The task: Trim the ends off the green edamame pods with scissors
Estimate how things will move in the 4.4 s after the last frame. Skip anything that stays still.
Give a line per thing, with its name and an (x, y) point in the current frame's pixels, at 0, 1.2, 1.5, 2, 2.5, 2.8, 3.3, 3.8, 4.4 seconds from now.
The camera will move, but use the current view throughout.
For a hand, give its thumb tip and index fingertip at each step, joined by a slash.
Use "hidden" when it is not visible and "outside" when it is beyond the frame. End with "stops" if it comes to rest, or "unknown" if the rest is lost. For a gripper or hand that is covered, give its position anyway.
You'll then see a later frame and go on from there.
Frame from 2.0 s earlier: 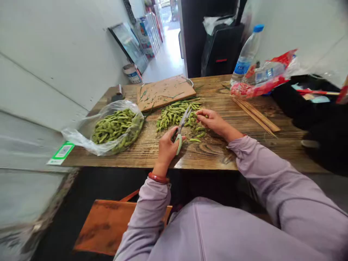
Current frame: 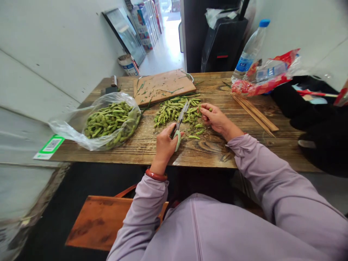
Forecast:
handful of green edamame pods: (207, 109) (201, 116) (201, 117) (201, 117) (199, 119) (214, 110) (207, 108) (204, 111) (201, 115)
right hand: (197, 109)/(200, 109) (191, 118)/(189, 120) (191, 119)/(189, 121) (192, 120)/(190, 123) (191, 121)/(189, 123) (209, 101)/(209, 103) (203, 109)/(202, 107) unknown

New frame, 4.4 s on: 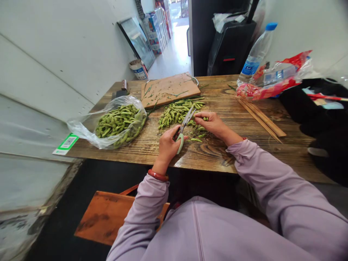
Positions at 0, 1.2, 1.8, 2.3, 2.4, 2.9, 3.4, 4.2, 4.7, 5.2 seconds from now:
handful of green edamame pods: (203, 118) (206, 117) (204, 118) (203, 116) (203, 116) (204, 117) (203, 120) (210, 117) (210, 111) (204, 112)
left hand: (186, 137)/(182, 126) (184, 135)/(181, 126) (185, 135)/(180, 126) (185, 135)/(181, 126) (185, 135)/(181, 126) (188, 139)/(184, 127) (187, 137)/(184, 129) (181, 132)/(177, 125) stops
right hand: (193, 120)/(192, 120) (195, 119)/(195, 120) (199, 114)/(196, 114) (195, 117)/(194, 115) (196, 117)/(194, 115) (194, 118)/(193, 119) (191, 122)/(192, 124) (203, 106)/(206, 113) (207, 108)/(206, 111) (201, 116)/(203, 115)

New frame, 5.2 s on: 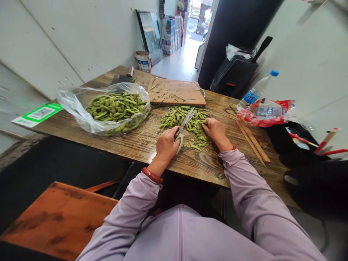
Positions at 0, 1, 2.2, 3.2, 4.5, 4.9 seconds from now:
scissors with pale green handles: (182, 128) (184, 131) (186, 133) stops
left hand: (182, 136)/(180, 128) (186, 139)/(183, 129) (185, 141)/(186, 133) (188, 141)/(186, 131) (189, 144)/(187, 128) (190, 144)/(186, 127)
right hand: (203, 125)/(204, 125) (200, 123)/(197, 124) (196, 127)/(195, 128) (198, 128)/(197, 132) (199, 126)/(197, 129) (199, 126)/(196, 128)

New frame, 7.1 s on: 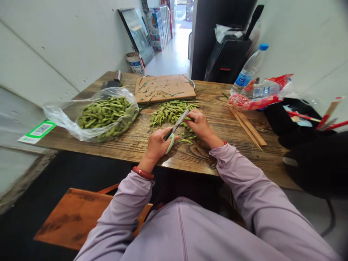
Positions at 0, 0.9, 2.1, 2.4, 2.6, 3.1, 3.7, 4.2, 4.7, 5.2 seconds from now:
scissors with pale green handles: (174, 130) (170, 126) (176, 129) (175, 130) (176, 129) (175, 130) (175, 130) (169, 125) stops
handful of green edamame pods: (190, 118) (205, 112) (193, 117) (190, 120) (191, 119) (189, 121) (189, 121) (194, 116) (185, 122) (185, 124)
left hand: (176, 136)/(174, 130) (174, 134)/(170, 127) (179, 139)/(174, 124) (179, 138)/(174, 125) (179, 139)/(175, 126) (179, 138)/(175, 126) (177, 136)/(175, 129) (172, 132)/(167, 123) stops
right hand: (182, 119)/(183, 121) (195, 107)/(199, 112) (185, 117)/(186, 120) (180, 120)/(181, 123) (182, 120)/(181, 119) (179, 121)/(180, 123) (179, 121)/(180, 125) (184, 116)/(183, 117) (179, 123)/(177, 125) (178, 124)/(179, 126)

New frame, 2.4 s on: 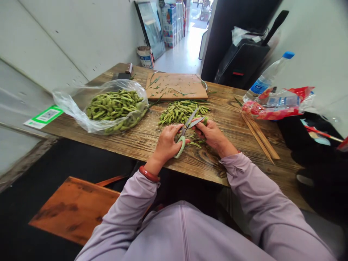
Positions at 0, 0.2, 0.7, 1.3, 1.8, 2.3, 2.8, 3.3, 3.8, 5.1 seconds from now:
scissors with pale green handles: (185, 130) (186, 130) (185, 131) (185, 131) (179, 125) (179, 125) (178, 126) (179, 137) (179, 125) (166, 120)
handful of green edamame pods: (204, 123) (205, 122) (202, 124) (202, 123) (208, 119) (197, 125) (197, 126) (119, 82) hidden hidden
loose pile of green edamame pods: (183, 113) (183, 113) (183, 113) (183, 113) (183, 113) (183, 113) (183, 113) (183, 113) (183, 113) (198, 126)
left hand: (188, 140)/(184, 125) (188, 141)/(185, 127) (188, 140)/(185, 126) (186, 138)/(185, 130) (181, 133)/(177, 122) (181, 134)/(176, 122) (179, 134)/(175, 122) (179, 137)/(176, 129) (178, 132)/(175, 121) (169, 127)/(163, 117)
right hand: (194, 122)/(192, 125) (196, 123)/(193, 121) (193, 123)/(192, 124) (192, 122)/(192, 126) (198, 118)/(196, 119) (191, 125)/(188, 126) (190, 126)/(190, 128) (110, 89)/(117, 88) (195, 65)/(191, 64) (186, 107)/(185, 101)

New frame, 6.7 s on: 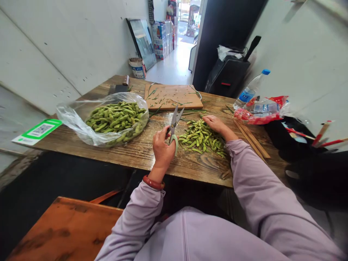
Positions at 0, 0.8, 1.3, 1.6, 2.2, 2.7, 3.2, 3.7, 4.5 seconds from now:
scissors with pale green handles: (173, 129) (176, 130) (176, 132) (176, 132) (177, 132) (177, 133) (177, 132) (173, 135) (183, 140)
loose pile of green edamame pods: (202, 136) (203, 139) (196, 135) (198, 134) (204, 124) (207, 125) (210, 127) stops
single green edamame pod: hidden hidden hidden hidden hidden (187, 128) (192, 128) (189, 131) (195, 132)
left hand: (175, 136)/(169, 126) (179, 137)/(173, 127) (178, 137)/(174, 128) (179, 139)/(174, 128) (179, 139)/(175, 129) (178, 139)/(174, 129) (178, 139)/(174, 129) (176, 143)/(171, 133) (186, 148)/(182, 137)
right hand: (203, 119)/(201, 120) (217, 156)/(223, 137) (209, 123)/(205, 119) (198, 137)/(198, 129) (203, 132)/(202, 130) (194, 130)/(187, 129) (194, 126)/(190, 127) (190, 128)/(188, 132) (195, 131)/(194, 134)

